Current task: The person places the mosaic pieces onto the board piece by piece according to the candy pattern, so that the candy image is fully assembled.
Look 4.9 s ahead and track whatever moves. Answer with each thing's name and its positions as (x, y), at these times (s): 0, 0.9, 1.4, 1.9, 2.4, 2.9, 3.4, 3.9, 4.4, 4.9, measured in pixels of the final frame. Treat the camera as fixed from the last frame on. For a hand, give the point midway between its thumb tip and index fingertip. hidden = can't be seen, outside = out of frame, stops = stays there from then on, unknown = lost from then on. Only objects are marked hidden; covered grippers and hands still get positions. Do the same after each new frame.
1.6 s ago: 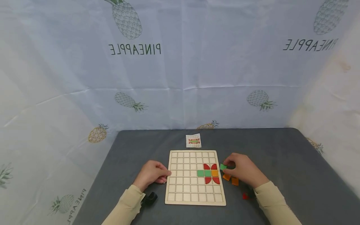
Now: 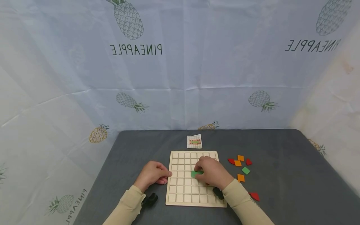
green square tile: (246, 171) (246, 171) (246, 171) (246, 171) (245, 170) (218, 164) (192, 170) (188, 174) stops
right hand: (195, 177) (210, 169) (246, 173) (248, 175) (247, 175) (220, 169) (193, 174) (189, 178) (188, 178) (206, 167)

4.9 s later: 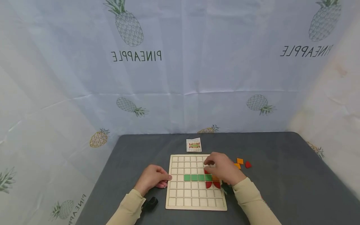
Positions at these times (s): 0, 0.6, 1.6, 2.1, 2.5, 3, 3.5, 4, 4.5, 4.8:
orange square tile: (240, 180) (240, 180) (220, 167) (201, 168) stops
right hand: (205, 170) (239, 181) (222, 172) (202, 172) (202, 173) (201, 174) (219, 175) (240, 192) stops

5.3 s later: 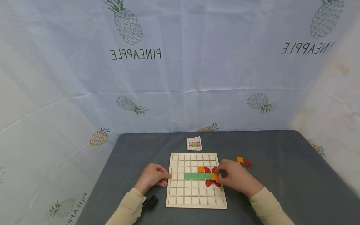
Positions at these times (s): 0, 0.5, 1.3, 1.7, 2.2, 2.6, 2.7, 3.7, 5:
orange square tile: (215, 177) (202, 182) stops
orange square tile: (240, 159) (240, 159) (240, 159) (240, 159) (240, 160) (240, 160) (240, 160) (198, 165) (193, 169)
right hand: (217, 182) (205, 187) (204, 188) (222, 170) (244, 161) (244, 162) (243, 162) (199, 168) (195, 171)

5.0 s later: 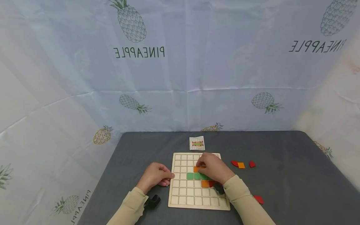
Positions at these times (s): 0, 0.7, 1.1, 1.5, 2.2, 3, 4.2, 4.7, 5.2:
orange square tile: (241, 165) (241, 165) (241, 165) (241, 166) (226, 172) (199, 183) stops
right hand: (197, 171) (224, 165) (243, 167) (244, 169) (229, 176) (202, 187) (218, 173) (253, 166) (255, 168)

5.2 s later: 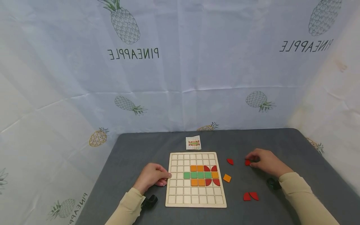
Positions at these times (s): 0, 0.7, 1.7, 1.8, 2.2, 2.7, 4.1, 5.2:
red quarter-circle tile: (247, 162) (241, 162) (191, 165) (189, 166) (187, 168) stops
right hand: (250, 165) (243, 165) (191, 168) (189, 170) (188, 171) (187, 172) (237, 164) (231, 167)

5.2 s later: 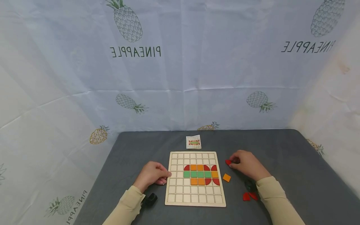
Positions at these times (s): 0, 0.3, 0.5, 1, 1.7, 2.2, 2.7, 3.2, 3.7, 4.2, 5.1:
red quarter-circle tile: (228, 162) (218, 164) (207, 167) (187, 179) stops
red quarter-circle tile: (254, 196) (254, 196) (254, 196) (254, 196) (254, 196) (254, 196) (254, 196) (253, 195) (252, 191) (245, 184) (242, 182)
right hand: (231, 166) (221, 169) (208, 172) (189, 183) (188, 186) (193, 182) (234, 184) (252, 200) (256, 196) (249, 188) (245, 189)

